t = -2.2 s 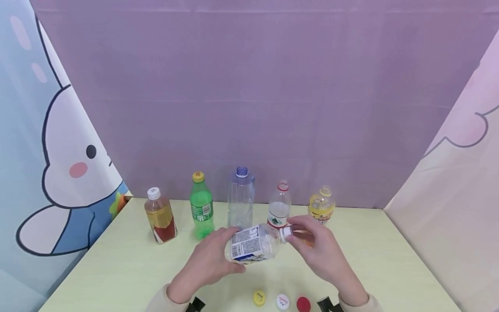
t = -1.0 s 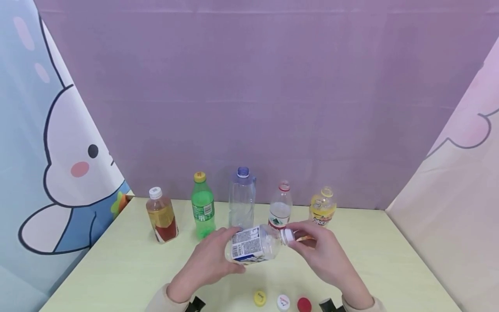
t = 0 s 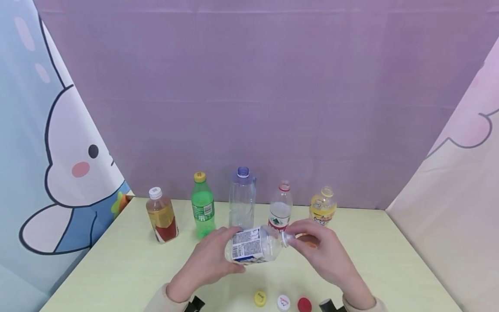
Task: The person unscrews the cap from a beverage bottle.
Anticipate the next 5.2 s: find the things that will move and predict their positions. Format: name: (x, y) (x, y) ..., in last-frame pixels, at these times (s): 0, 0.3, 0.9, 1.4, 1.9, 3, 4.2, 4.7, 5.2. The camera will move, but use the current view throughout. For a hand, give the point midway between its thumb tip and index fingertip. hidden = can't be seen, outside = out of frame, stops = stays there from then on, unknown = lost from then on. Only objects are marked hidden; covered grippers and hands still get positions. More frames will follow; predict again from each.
white cap with blue print: (288, 238) (289, 236) (289, 236) (288, 236) (288, 234) (288, 232) (288, 232) (288, 233) (297, 229)
right hand: (285, 239) (286, 237) (286, 235) (286, 236) (286, 236) (285, 235) (285, 234) (285, 234) (293, 229)

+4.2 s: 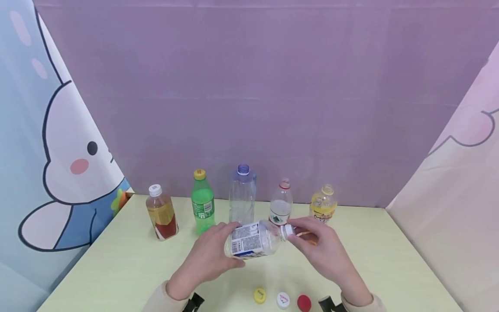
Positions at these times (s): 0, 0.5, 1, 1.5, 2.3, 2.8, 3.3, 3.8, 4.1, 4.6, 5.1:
clear bottle with white and blue label: (248, 241) (248, 242) (248, 238) (247, 236) (250, 238) (252, 240) (258, 241) (268, 237) (274, 242) (288, 248) (319, 245)
white cap with blue print: (288, 231) (289, 231) (297, 227) (299, 240) (300, 277) (299, 280) stops
left hand: (240, 245) (240, 246) (239, 243) (241, 243) (244, 244) (247, 246) (253, 247) (265, 244) (273, 249) (261, 241) (202, 201)
right hand: (286, 232) (285, 232) (294, 228) (295, 243) (295, 281) (294, 288) (291, 271) (275, 236) (276, 235) (291, 238) (321, 240)

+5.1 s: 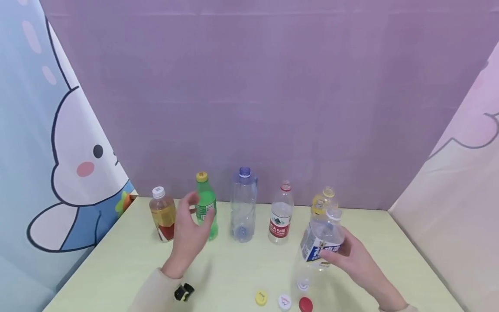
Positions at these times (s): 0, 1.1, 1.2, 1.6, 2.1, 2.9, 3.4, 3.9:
clear bottle with white and blue label: (319, 246) (360, 233) (360, 230) (355, 228) stops
green soda bottle: (206, 208) (205, 208) (204, 208) (205, 209) (205, 208) (222, 216) (245, 230) (253, 241)
golden yellow bottle cap: (202, 176) (201, 176) (200, 176) (203, 178) (202, 175) (229, 189) (266, 206) (286, 226)
left hand: (204, 203) (203, 199) (204, 199) (206, 201) (204, 200) (224, 213) (248, 227) (259, 239)
right hand: (321, 241) (364, 228) (363, 226) (358, 224) (369, 218) (334, 214) (304, 220) (293, 229)

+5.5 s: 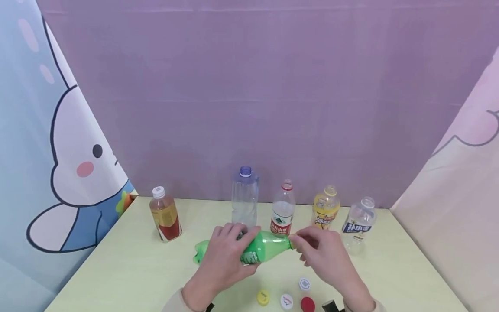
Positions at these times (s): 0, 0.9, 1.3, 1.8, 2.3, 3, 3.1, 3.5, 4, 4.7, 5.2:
golden yellow bottle cap: (295, 242) (290, 238) stops

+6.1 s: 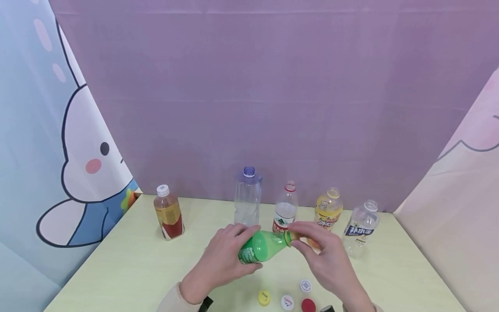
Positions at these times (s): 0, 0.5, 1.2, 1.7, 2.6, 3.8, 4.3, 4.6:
green soda bottle: (250, 248) (249, 246) (243, 235) (239, 230) (226, 212) (212, 206) stops
golden yellow bottle cap: (294, 237) (293, 233) (286, 256) (286, 273) (284, 278) (284, 279) hidden hidden
left hand: (259, 249) (257, 245) (248, 233) (241, 227) (228, 211) (211, 199) (205, 202) (188, 203)
right hand: (288, 238) (289, 237) (281, 259) (279, 277) (279, 284) (279, 281) (262, 267) (238, 251)

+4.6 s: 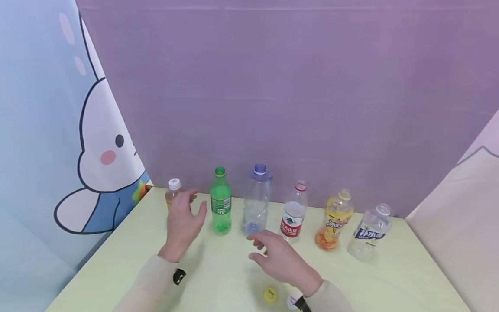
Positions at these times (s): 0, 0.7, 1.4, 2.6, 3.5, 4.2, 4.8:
gold and red tea bottle with white cap: (173, 200) (173, 200) (182, 215) (206, 244) (255, 251) (267, 245) (264, 247)
left hand: (199, 198) (171, 195) (178, 204) (205, 227) (259, 233) (270, 234) (271, 244)
right hand: (247, 248) (207, 225) (197, 222) (211, 228) (265, 239) (285, 233) (289, 235)

